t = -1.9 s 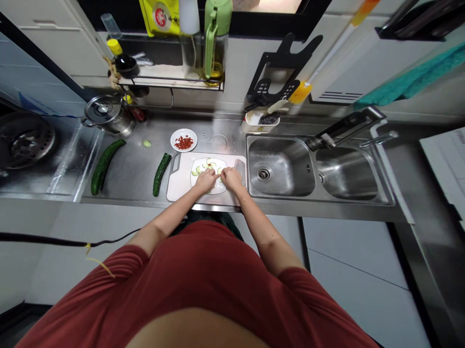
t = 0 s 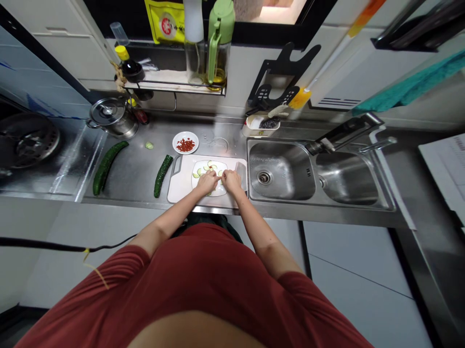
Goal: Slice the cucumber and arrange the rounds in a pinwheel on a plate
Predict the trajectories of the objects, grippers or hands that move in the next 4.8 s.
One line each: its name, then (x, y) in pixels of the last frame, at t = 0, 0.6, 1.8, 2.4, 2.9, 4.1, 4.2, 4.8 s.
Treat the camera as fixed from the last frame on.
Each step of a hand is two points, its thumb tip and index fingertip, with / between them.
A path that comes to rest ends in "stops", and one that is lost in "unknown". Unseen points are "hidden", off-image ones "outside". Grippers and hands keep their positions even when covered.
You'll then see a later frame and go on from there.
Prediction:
left hand: (217, 181)/(220, 180) (217, 181)/(220, 180) (192, 161)/(194, 159) (180, 149)/(181, 146) (183, 147)/(186, 146) stops
right hand: (224, 176)/(223, 176) (224, 176)/(224, 176) (225, 182)/(225, 185) stops

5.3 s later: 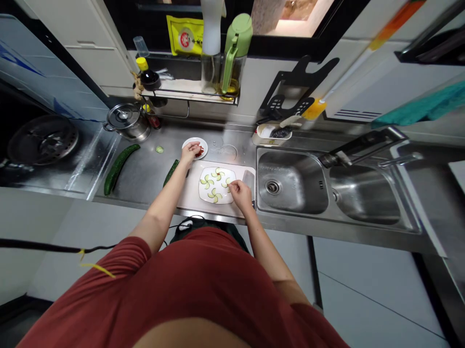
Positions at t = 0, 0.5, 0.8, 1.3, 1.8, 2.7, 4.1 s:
small red chili piece: (198, 147) (212, 150) (216, 155) (216, 161) (216, 187) (214, 195) (214, 194)
left hand: (202, 147)/(200, 144) (212, 153)/(212, 146) (216, 159)/(215, 151) (213, 160)/(212, 154) (210, 179)/(210, 175) (212, 193)/(213, 191) (212, 193)/(214, 192)
right hand: (231, 185)/(230, 187) (223, 158)/(222, 159) (218, 158)/(218, 159) (220, 162)/(219, 164) (219, 187)/(218, 188) (217, 194)/(218, 197) (217, 195)/(217, 197)

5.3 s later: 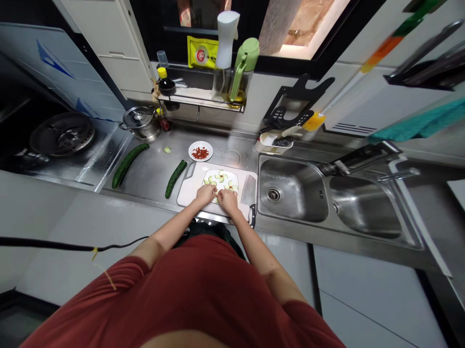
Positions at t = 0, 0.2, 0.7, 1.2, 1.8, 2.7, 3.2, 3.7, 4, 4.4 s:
left hand: (215, 194)/(216, 193) (214, 194)/(215, 193) (213, 191)/(216, 191) (204, 177)/(206, 175) (197, 158)/(199, 157) (200, 154)/(201, 154) (199, 155)/(200, 155) (200, 155)/(200, 154) (201, 154)/(200, 155) (200, 149)/(202, 151)
right hand: (219, 195)/(219, 197) (220, 194)/(219, 197) (220, 195)/(219, 196) (226, 194)/(225, 194) (231, 195)/(229, 195) (234, 199)/(232, 199) (234, 199)/(232, 199) (234, 200)/(232, 200) (232, 199)/(230, 199) (227, 190)/(225, 190)

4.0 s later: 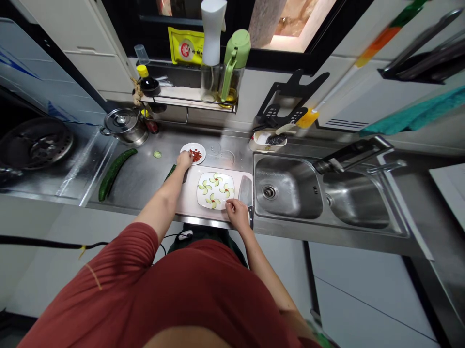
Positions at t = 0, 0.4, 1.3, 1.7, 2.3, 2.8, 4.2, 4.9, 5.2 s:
small red chili piece: hidden (192, 154) (189, 154) (188, 155) (195, 158) (210, 159) (214, 168) stops
left hand: (193, 156)/(192, 157) (192, 152)/(194, 154) (183, 160)/(183, 160) (190, 153)/(189, 156) (196, 152)/(198, 155) (209, 160)/(210, 161) (214, 168)/(211, 168) (212, 168)/(210, 168) (201, 162)/(201, 163)
right hand: (228, 204)/(226, 203) (222, 196)/(220, 195) (222, 196)/(219, 195) (221, 195)/(219, 194) (222, 183)/(219, 184) (221, 161)/(221, 163) (215, 167)/(215, 168) stops

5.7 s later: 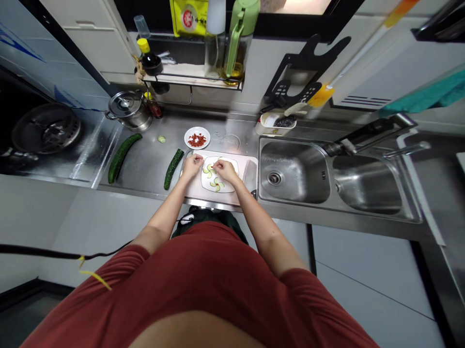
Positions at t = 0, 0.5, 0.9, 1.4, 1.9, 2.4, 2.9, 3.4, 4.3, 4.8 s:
left hand: (202, 161)/(202, 160) (204, 167)/(203, 161) (206, 169)/(204, 160) (207, 170)/(205, 161) (208, 170)/(206, 161) (207, 169)/(204, 159) (208, 170)/(205, 160) (208, 170)/(205, 160) (206, 168)/(203, 159) (197, 168)/(196, 161)
right hand: (215, 167)/(214, 168) (212, 171)/(211, 172) (211, 170)/(211, 172) (211, 170)/(211, 172) (212, 170)/(212, 171) (214, 169)/(215, 170) (213, 170)/(214, 171) (213, 170)/(214, 170) (216, 168)/(217, 169) (242, 167)/(242, 169)

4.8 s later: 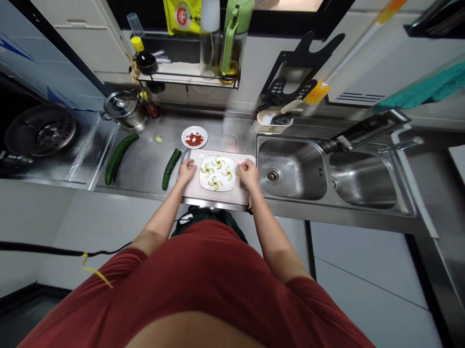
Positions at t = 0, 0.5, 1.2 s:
right hand: (240, 165)/(239, 168) (234, 179)/(237, 178) (234, 183)/(235, 179)

